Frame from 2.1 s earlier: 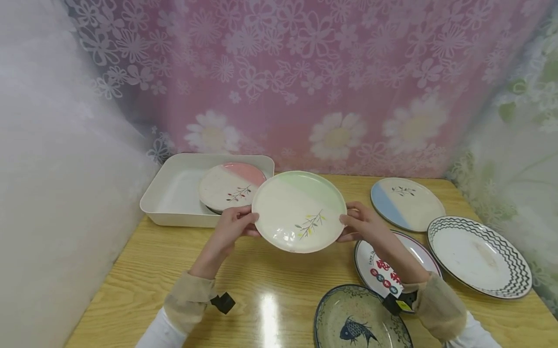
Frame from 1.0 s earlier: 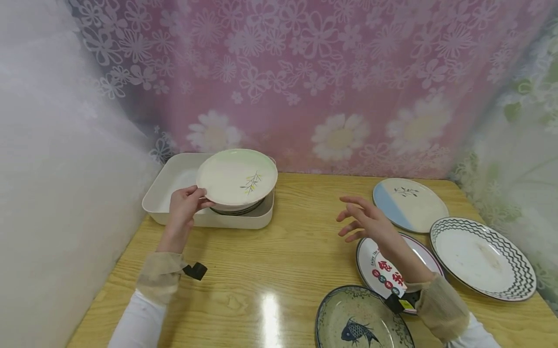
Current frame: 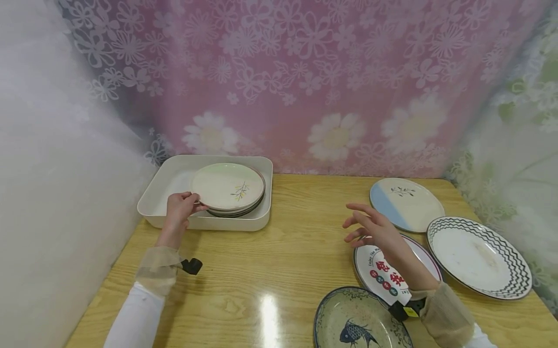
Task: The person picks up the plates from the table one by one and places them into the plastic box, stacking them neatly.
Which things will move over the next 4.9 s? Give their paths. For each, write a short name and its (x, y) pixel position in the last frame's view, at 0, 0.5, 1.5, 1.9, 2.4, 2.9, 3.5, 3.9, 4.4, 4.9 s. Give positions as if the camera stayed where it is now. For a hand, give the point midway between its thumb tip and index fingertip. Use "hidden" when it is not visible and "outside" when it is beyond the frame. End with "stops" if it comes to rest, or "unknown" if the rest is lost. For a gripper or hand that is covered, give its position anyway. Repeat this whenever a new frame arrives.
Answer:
white plate with red Chinese characters: (397, 272) (397, 272) (397, 272) (397, 272) (397, 272) (399, 271) (395, 269) (382, 260) (359, 232) (340, 209)
left hand: (207, 196) (208, 198) (210, 200) (207, 181) (247, 187) (268, 203) (276, 213) (277, 215) (280, 219) (295, 213)
right hand: (355, 208) (359, 209) (371, 210) (382, 207) (383, 200) (376, 228) (378, 228) (379, 221) (385, 207) (377, 196)

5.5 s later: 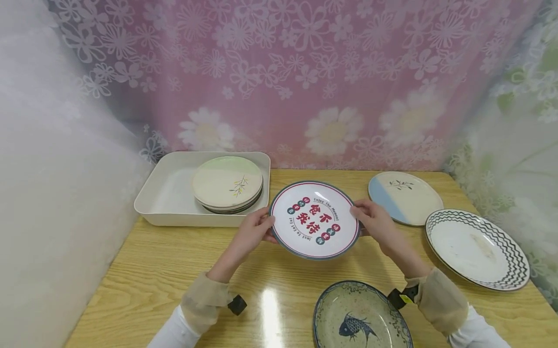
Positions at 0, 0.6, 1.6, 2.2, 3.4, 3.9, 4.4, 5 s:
white plate with red Chinese characters: (315, 220) (304, 217) (230, 171) (226, 181) stops
left hand: (283, 214) (271, 208) (206, 180) (204, 186) (200, 184) (212, 182) (267, 204) (289, 228)
right hand: (355, 206) (348, 206) (347, 215) (349, 220) (353, 225) (361, 219) (360, 234) (358, 282)

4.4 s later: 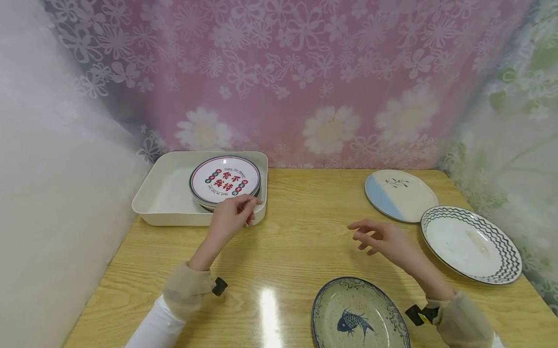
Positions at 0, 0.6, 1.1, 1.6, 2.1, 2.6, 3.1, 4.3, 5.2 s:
blue-rimmed fish plate: (360, 323) (360, 323) (360, 323) (352, 315) (346, 298) (341, 250) (322, 232) (300, 209) (228, 172)
left hand: (264, 202) (286, 226) (287, 229) (286, 231) (286, 233) (296, 230) (297, 227) (273, 210) (212, 180)
right hand: (356, 231) (355, 279) (356, 282) (357, 279) (362, 265) (371, 237) (356, 222) (344, 201) (347, 209)

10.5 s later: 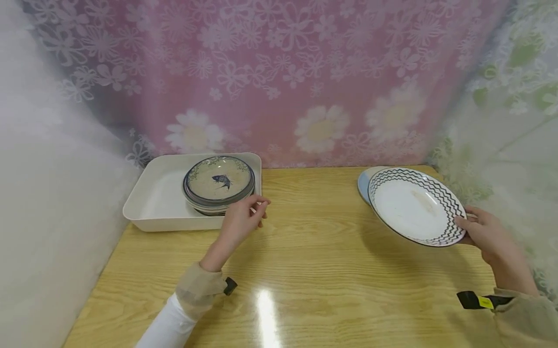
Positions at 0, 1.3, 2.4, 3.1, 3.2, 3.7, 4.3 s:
white plate with black wavy rim: (417, 207) (304, 212) (232, 161) (218, 174) stops
left hand: (276, 204) (273, 211) (207, 172) (196, 182) stops
right hand: (463, 211) (344, 200) (339, 197) (341, 203) stops

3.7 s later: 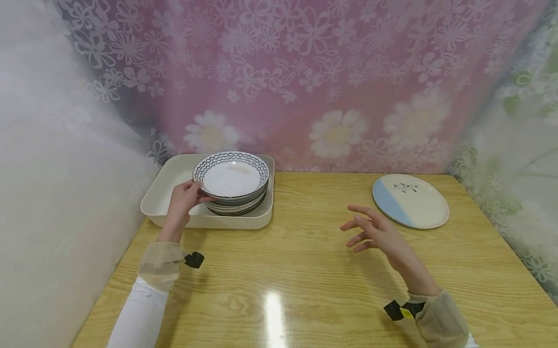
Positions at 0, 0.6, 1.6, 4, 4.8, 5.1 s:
blue and cream plate: (411, 201) (411, 201) (411, 201) (409, 201) (371, 196) (345, 206)
left hand: (210, 181) (211, 182) (198, 173) (295, 220) (298, 213) (299, 206)
right hand: (356, 211) (356, 213) (378, 209) (443, 219) (413, 203) (391, 208)

